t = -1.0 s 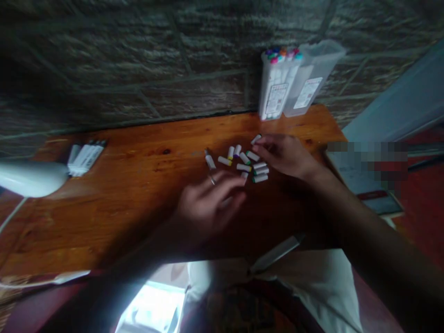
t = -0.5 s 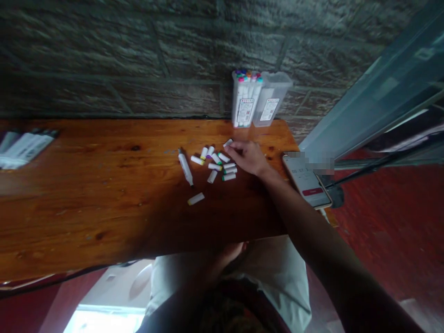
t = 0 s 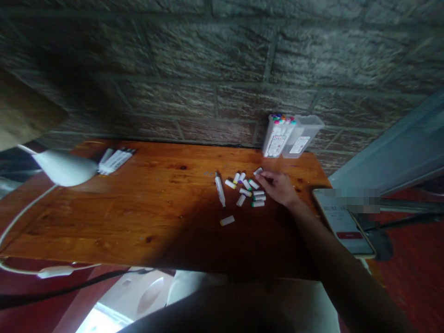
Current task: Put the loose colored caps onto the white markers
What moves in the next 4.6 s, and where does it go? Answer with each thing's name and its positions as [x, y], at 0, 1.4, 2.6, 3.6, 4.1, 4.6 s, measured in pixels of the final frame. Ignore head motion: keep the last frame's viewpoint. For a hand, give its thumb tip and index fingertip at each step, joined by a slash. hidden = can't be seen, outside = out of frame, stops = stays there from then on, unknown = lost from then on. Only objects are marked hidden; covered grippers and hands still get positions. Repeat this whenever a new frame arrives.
white dual-tip marker: [220, 189] [218, 193] [222, 172] [210, 168] [219, 170] [227, 182]
left hand: outside [228, 185]/[216, 191] [217, 168]/[228, 160] [214, 170]/[223, 166] [225, 167]/[228, 167] [233, 187]/[235, 186]
right hand: [258, 177]/[256, 182] [258, 175]/[257, 178] [254, 198]/[254, 197] [250, 201]/[250, 197] [258, 197]/[257, 194] [252, 209]/[246, 205]

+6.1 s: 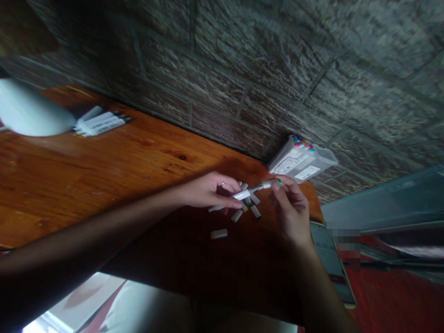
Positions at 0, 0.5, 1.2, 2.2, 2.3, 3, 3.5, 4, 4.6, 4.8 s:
white dual-tip marker: [237, 197] [242, 202] [249, 178] [235, 183] [236, 182] [241, 186] [239, 196] [244, 203] [243, 187] [253, 180]
white cap with green end: [271, 184] [261, 206] [254, 206] hidden hidden hidden hidden hidden [202, 179] [202, 179]
white cap with green end: hidden hidden hidden hidden hidden [280, 188] [256, 198] [260, 209] hidden hidden
left hand: [242, 208]/[244, 205] [239, 209]/[245, 206] [243, 184]/[241, 189] [235, 193]/[233, 193] [235, 192]/[234, 192] [238, 189]/[241, 189] [241, 204]/[244, 201] [241, 206]/[240, 194] [195, 130]/[211, 134] [208, 140]/[212, 141]
right hand: [274, 186]/[273, 179] [267, 190]/[259, 203] [249, 196]/[246, 193] [264, 192]/[265, 185] [269, 193]/[269, 184] [281, 185]/[281, 178] [258, 196]/[251, 195] [245, 202]/[240, 207] [256, 192]/[253, 208] [266, 187]/[266, 206]

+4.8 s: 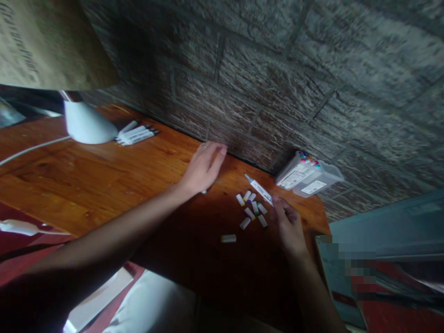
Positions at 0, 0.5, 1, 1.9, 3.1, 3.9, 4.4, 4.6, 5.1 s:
white dual-tip marker: [261, 191] [256, 193] [252, 193] [251, 201] [244, 195] [250, 192] [240, 198] [239, 202] [360, 143]
white cap with green end: [204, 191] [217, 181] [230, 170] [233, 187] [227, 178] [228, 176] [231, 174] [233, 175] [330, 152]
white cap with green end: hidden hidden hidden [270, 215] [264, 212] [270, 205] [248, 225] [246, 233] [390, 133]
right hand: [273, 198]/[273, 215] [266, 200]/[265, 211] [265, 204]/[257, 199] [256, 212]/[251, 200] [268, 205]/[263, 205] [272, 203]/[272, 201] [243, 220]/[244, 210] [237, 225]/[237, 218] [334, 143]/[339, 146]

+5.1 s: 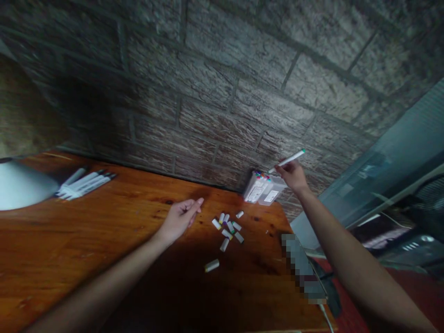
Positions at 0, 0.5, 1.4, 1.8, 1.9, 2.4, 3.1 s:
bunch of uncapped white markers: [83, 183] [83, 183] [83, 183] [83, 183] [75, 182] [124, 191] [186, 214]
left hand: [204, 201]/[199, 214] [201, 198]/[198, 210] [204, 172]/[202, 185] [166, 163]/[161, 164] [137, 171]/[128, 163] [165, 195]/[163, 186] [184, 199]/[177, 200]
right hand: [274, 163]/[278, 164] [272, 167]/[274, 162] [251, 214]/[255, 229] [256, 212]/[258, 228] [254, 212]/[255, 228] [251, 210]/[255, 226] [256, 206]/[258, 223]

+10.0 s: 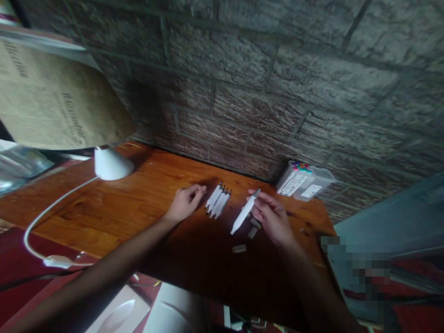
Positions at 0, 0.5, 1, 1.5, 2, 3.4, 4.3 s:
white dual-tip marker: [245, 213] [246, 218] [251, 211] [262, 206] [265, 204] [278, 201] [298, 204]
white cap with yellow end: [247, 214] [247, 214] [247, 214] [247, 214] [247, 214] hidden [244, 192]
left hand: [206, 190]/[206, 196] [232, 189]/[229, 195] [252, 212]/[253, 213] [241, 193]/[233, 201] [221, 195]/[214, 197] [248, 219]/[252, 219] [244, 194]/[244, 190]
right hand: [255, 199]/[249, 191] [260, 207]/[254, 198] [261, 204]/[260, 196] [273, 197]/[270, 205] [278, 195]/[277, 204] [282, 195]/[282, 184] [276, 196]/[271, 193]

